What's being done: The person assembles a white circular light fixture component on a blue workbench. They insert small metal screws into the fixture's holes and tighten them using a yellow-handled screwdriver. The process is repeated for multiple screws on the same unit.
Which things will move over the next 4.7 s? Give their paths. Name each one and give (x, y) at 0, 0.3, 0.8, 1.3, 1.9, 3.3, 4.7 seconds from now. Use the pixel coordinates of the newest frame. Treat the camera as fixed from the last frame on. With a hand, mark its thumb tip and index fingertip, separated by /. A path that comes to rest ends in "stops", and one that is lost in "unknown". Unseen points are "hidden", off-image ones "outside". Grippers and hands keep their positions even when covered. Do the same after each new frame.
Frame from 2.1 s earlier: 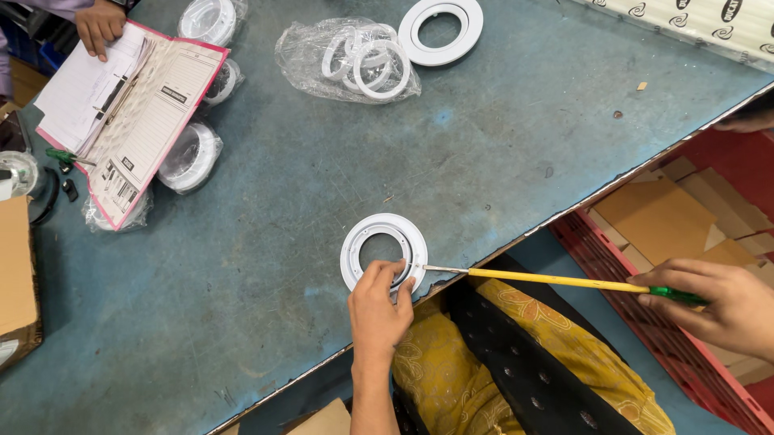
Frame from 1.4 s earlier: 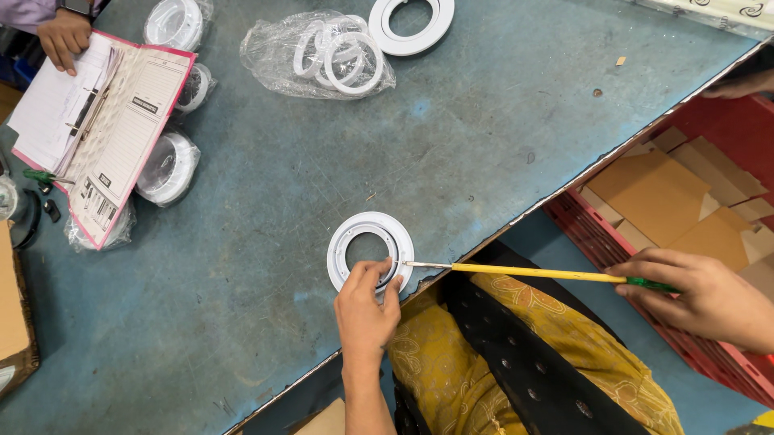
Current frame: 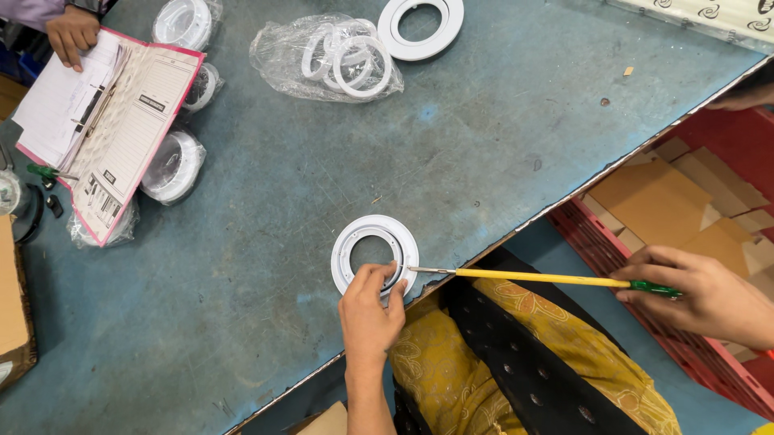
yellow screwdriver with green handle: (549, 278) (550, 284) (559, 272) (565, 278) (579, 257) (580, 261) (561, 275)
right hand: (629, 304)/(618, 282) (636, 299)/(626, 295) (638, 289)/(633, 270) (632, 302)/(614, 280) (628, 271)/(604, 245) (651, 287)/(635, 251) (623, 298)/(615, 272)

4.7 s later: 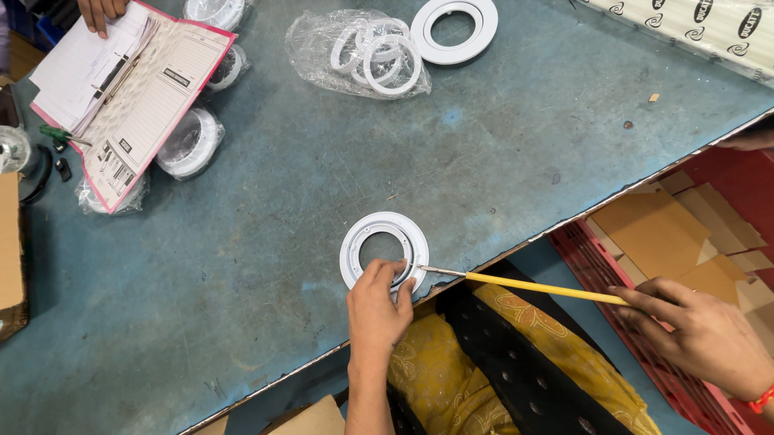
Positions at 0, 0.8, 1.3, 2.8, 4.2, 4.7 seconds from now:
yellow screwdriver with green handle: (564, 291) (553, 297) (569, 280) (574, 304) (577, 236) (606, 289)
white circular light fixture: (385, 254) (383, 255) (385, 256) (383, 256) (416, 254) (409, 237)
left hand: (411, 278)/(405, 263) (410, 281)/(404, 265) (412, 280)/(406, 265) (410, 280)/(403, 266) (443, 284)/(438, 265) (431, 268)/(428, 250)
right hand: (624, 319)/(618, 293) (613, 322)/(606, 306) (644, 303)/(637, 283) (607, 323)/(610, 331) (626, 314)/(604, 286) (663, 359)/(658, 311)

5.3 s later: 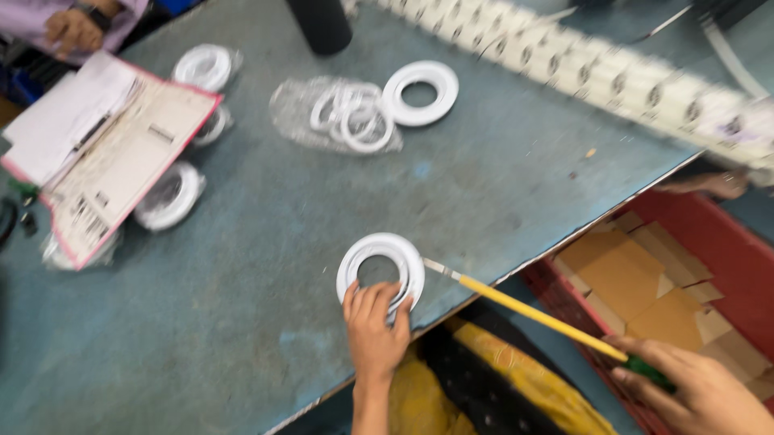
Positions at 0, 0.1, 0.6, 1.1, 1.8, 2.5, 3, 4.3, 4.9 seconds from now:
yellow screwdriver with green handle: (550, 321) (549, 319) (524, 238) (498, 217) stops
small metal screw: (408, 302) (408, 302) (408, 302) (408, 302) (394, 296) (381, 291) (392, 286) (398, 283) (390, 283)
right hand: (621, 383)/(615, 343) (624, 378)/(618, 347) (588, 293)/(584, 263) (445, 300)/(422, 285) (435, 295)/(413, 283) (426, 295)/(425, 283) stops

